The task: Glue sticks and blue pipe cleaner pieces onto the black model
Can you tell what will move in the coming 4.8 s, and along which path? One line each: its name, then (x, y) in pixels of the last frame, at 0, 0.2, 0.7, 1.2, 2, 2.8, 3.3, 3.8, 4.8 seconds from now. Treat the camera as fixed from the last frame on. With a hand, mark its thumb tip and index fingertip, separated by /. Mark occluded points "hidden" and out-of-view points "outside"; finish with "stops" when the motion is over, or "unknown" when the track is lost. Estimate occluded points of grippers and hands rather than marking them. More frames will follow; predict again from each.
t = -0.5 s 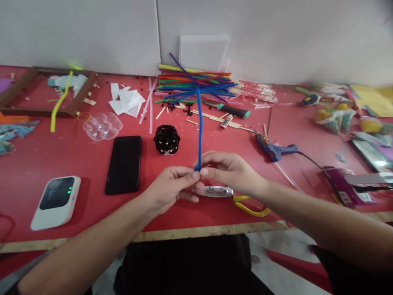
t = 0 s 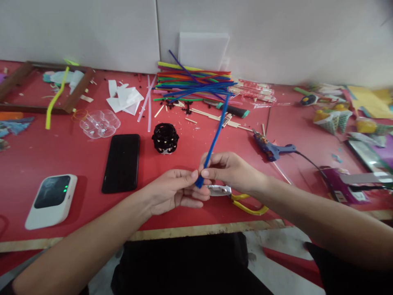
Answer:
scissors with red and yellow handles: (233, 194) (233, 194) (233, 194) (235, 188) hidden (243, 197) (244, 198) (237, 185) (237, 185)
long blue pipe cleaner: (216, 138) (214, 142) (201, 139) (196, 118) (225, 134) (227, 141) (215, 132) stops
left hand: (204, 176)/(207, 184) (205, 183)/(207, 187) (207, 179)/(200, 184) (199, 167)/(193, 173) (203, 175)/(197, 176) (202, 178)/(200, 180) (203, 177)/(201, 177) (198, 170)/(196, 165) (195, 168)/(195, 168)
right hand: (199, 179)/(201, 178) (200, 179)/(201, 180) (209, 177)/(207, 177) (252, 199)/(243, 189) unknown

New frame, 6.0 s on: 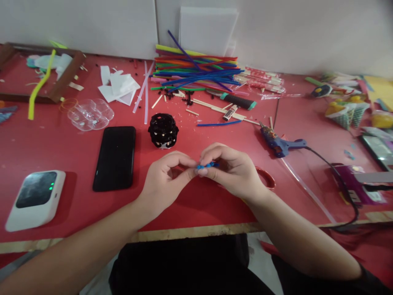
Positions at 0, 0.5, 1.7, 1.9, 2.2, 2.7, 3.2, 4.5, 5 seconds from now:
scissors with red and yellow handles: (247, 185) (247, 185) (247, 185) (247, 185) (247, 185) (247, 185) (247, 185) hidden (261, 203)
long blue pipe cleaner: (219, 125) (219, 125) (212, 135) (211, 133) (210, 135) (206, 137) (193, 131) (195, 122) (215, 131)
short blue pipe cleaner piece: (200, 167) (198, 165) (197, 163) (200, 165) (201, 168) hidden hidden (192, 159) (200, 169)
bunch of small blue pipe cleaner pieces: (210, 165) (213, 161) hidden hidden (225, 154) stops
left hand: (200, 170)/(198, 169) (198, 169)/(196, 166) (203, 166)/(199, 168) (207, 170)/(202, 171) (208, 171)/(205, 174) (210, 172)/(206, 176) (208, 174)/(207, 175) (200, 162)/(200, 165) (205, 173)/(203, 176)
right hand: (197, 173)/(202, 167) (203, 162)/(204, 161) (214, 153)/(203, 157) (210, 163)/(200, 162) (207, 164)/(201, 167) (206, 183)/(203, 171) (206, 182)/(195, 173) unknown

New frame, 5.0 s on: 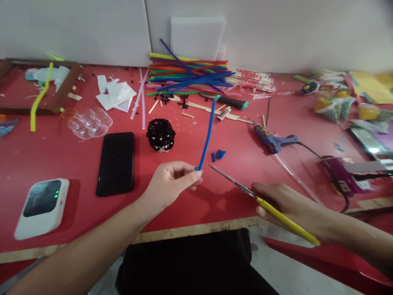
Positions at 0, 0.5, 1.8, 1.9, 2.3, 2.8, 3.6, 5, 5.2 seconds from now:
scissors with red and yellow handles: (257, 197) (255, 197) hidden hidden (248, 197) (231, 183) (228, 182) stops
long blue pipe cleaner: (209, 133) (205, 140) (207, 150) (208, 150) (205, 151) (209, 118) stops
short blue pipe cleaner piece: (197, 169) (196, 168) (200, 175) (200, 174) (200, 174) (194, 163) (189, 159) (198, 172) (198, 172)
short blue pipe cleaner piece: (213, 157) (213, 157) (213, 157) (213, 157) (213, 157) (213, 157) (196, 152) (173, 138) (172, 138)
left hand: (202, 172)/(200, 175) (201, 173)/(199, 175) (203, 181)/(200, 185) (203, 182)/(200, 185) (204, 181)/(200, 185) (199, 167)/(199, 170) (195, 161)/(191, 163) (205, 176)/(199, 180) (205, 176)/(198, 182)

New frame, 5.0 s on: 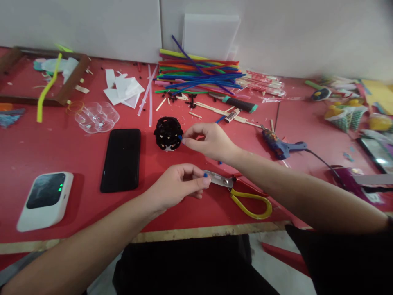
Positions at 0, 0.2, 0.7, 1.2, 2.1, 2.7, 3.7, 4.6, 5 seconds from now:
long blue pipe cleaner: (220, 120) (220, 120) (220, 120) (220, 120) (220, 120) (220, 120) (220, 120) (208, 141) (205, 144)
short blue pipe cleaner piece: (205, 175) (205, 175) (205, 175) (206, 176) (206, 176) (206, 176) (198, 161) (204, 174) (203, 175)
short blue pipe cleaner piece: (181, 138) (180, 138) (180, 138) (180, 140) (180, 141) (179, 139) (220, 159) stops
left hand: (212, 179)/(205, 183) (212, 179)/(205, 184) (213, 180)/(206, 184) (213, 180)/(205, 185) (213, 181)/(207, 185) (213, 182)/(207, 185) (204, 166)/(203, 165) (208, 168)/(207, 173) (209, 169)/(207, 172)
right hand: (184, 141)/(183, 143) (184, 141)/(183, 142) (183, 142)/(182, 143) (185, 143)/(183, 144) (185, 144)/(185, 145) (184, 142)/(184, 143) (215, 129)/(209, 132) (224, 152)/(207, 164) (221, 153)/(205, 166)

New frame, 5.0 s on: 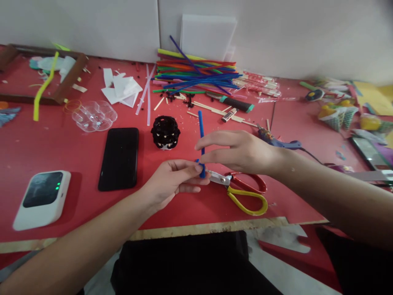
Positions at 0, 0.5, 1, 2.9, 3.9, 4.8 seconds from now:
scissors with red and yellow handles: (232, 184) (232, 184) (232, 184) (255, 196) hidden (230, 183)
long blue pipe cleaner: (203, 142) (202, 149) (196, 142) (213, 146) (212, 138) (208, 143)
short blue pipe cleaner piece: (201, 172) (203, 174) (197, 169) (201, 169) (193, 157) (195, 156)
left hand: (206, 166)/(204, 170) (211, 171)/(207, 177) (200, 162)/(201, 168) (203, 173)/(202, 177) (196, 157)/(196, 162) (197, 160)/(192, 157)
right hand: (218, 151)/(202, 163) (223, 153)/(206, 165) (243, 180)/(244, 180) (253, 213)/(267, 213) unknown

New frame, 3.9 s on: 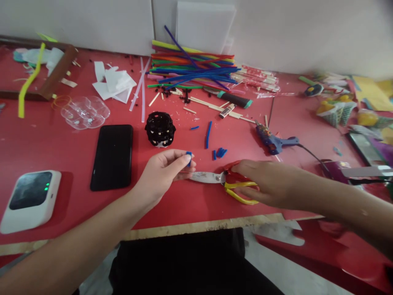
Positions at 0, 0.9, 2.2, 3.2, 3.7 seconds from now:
long blue pipe cleaner: (208, 134) (205, 140) (198, 144) (199, 142) (198, 140)
short blue pipe cleaner piece: (189, 155) (191, 154) (196, 168) stops
left hand: (192, 155)/(192, 160) (193, 158)/(189, 155) (201, 162)/(199, 163) (201, 162)/(199, 165) (201, 163)/(198, 167)

